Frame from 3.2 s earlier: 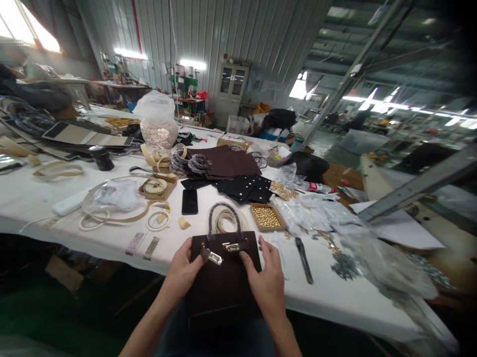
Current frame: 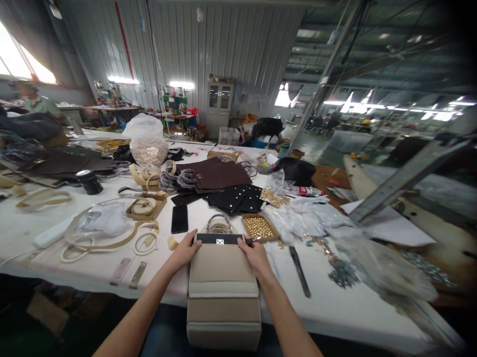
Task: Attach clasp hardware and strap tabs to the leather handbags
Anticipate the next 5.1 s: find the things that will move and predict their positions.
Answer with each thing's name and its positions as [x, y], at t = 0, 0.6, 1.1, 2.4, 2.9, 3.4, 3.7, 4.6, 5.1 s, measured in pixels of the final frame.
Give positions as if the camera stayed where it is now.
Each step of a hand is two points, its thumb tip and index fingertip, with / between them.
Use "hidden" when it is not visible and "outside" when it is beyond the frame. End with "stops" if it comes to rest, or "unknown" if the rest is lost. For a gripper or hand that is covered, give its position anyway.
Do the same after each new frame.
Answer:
brown leather handbag with beige lining: [223, 285] [216, 294] [218, 293] [222, 285] [222, 284] [222, 286] [221, 289] stops
small metal clasp fitting: hidden hidden hidden hidden hidden hidden hidden [306, 244] [294, 240]
left hand: [200, 241]/[198, 230] [197, 248]/[201, 236] [197, 249]/[200, 237] [225, 266]/[221, 245] [226, 266]/[223, 246] [226, 266]/[223, 247] [227, 268]/[223, 247] [220, 266]/[221, 248] [219, 265]/[220, 249]
right hand: [239, 240]/[239, 239] [238, 251]/[238, 254] [237, 246]/[238, 246] unknown

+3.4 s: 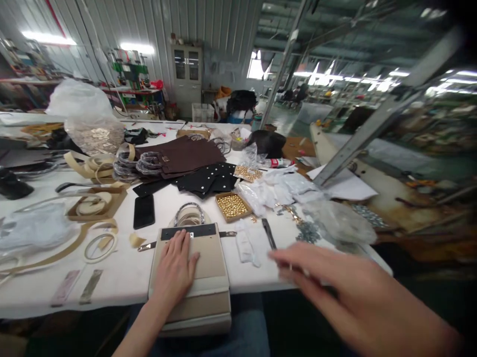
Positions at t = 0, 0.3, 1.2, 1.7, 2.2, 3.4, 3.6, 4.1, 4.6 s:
brown leather handbag with beige lining: [194, 276] [193, 279] [191, 280] [192, 281] [187, 287] [181, 288] [179, 287] [180, 287] [180, 291]
small metal clasp fitting: hidden hidden [279, 214] [266, 214] [176, 234] [157, 240] stops
left hand: [197, 254]/[194, 234] [199, 255]/[194, 235] [190, 255]/[191, 236] [188, 255]/[190, 238] [186, 263]/[184, 240] [158, 240]/[161, 241] [157, 238]/[160, 243] stops
right hand: [297, 257]/[289, 241] [289, 217]/[281, 215] [285, 217]/[281, 217] [267, 218]/[264, 211] [179, 229]/[173, 230] [161, 244]/[159, 237] stops

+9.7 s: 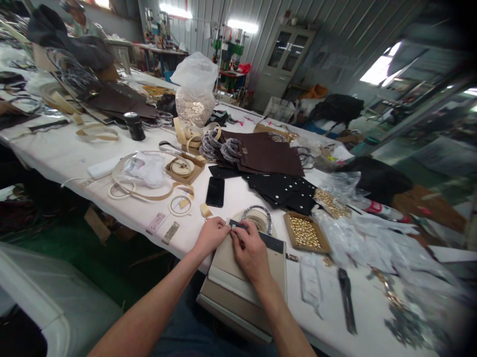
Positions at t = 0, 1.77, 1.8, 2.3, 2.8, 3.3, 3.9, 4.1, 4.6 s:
brown leather handbag with beige lining: [242, 280] [248, 278] [247, 278] [240, 274] [238, 272] [235, 269] [238, 274] stops
flat dark metal tool: [347, 300] [373, 295] [374, 295] [261, 228] [237, 218] [227, 211] [232, 220] [232, 220] [240, 219]

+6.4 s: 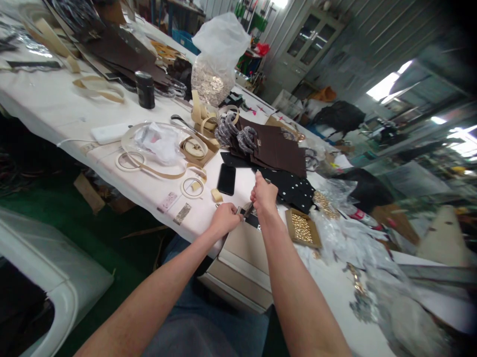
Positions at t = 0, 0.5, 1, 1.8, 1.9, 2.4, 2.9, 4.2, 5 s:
brown leather handbag with beige lining: [242, 258] [242, 258] [245, 261] [253, 265] [253, 266] [258, 266] [260, 265] [256, 267] [252, 268]
flat dark metal tool: hidden [262, 209] [259, 215] [339, 285] [333, 289] [327, 286] stops
small metal clasp fitting: [244, 213] [244, 216] [244, 218] [247, 219] [247, 219] [255, 223] hidden hidden [248, 218]
small metal clasp fitting: hidden hidden hidden hidden hidden hidden hidden [357, 276] [310, 250]
left hand: [242, 217]/[237, 218] [240, 217]/[237, 219] [241, 217]/[238, 218] [246, 216]/[238, 218] [247, 216]/[239, 219] [253, 217]/[242, 207] [283, 233]/[280, 229] [280, 238]/[281, 232] [276, 236]/[278, 232]

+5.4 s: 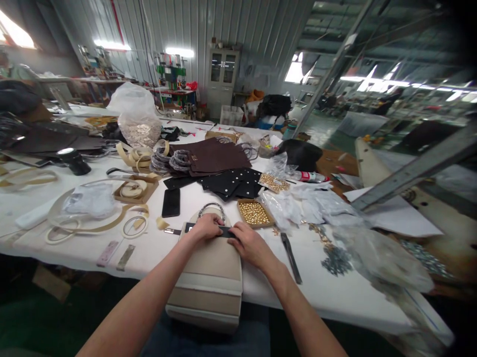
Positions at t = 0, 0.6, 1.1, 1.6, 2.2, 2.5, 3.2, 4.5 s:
right hand: [231, 239]/[229, 236] [227, 239]/[228, 237] [226, 239]/[226, 235] [226, 238]/[226, 236] [232, 231]/[232, 220] [231, 231]/[230, 230] stops

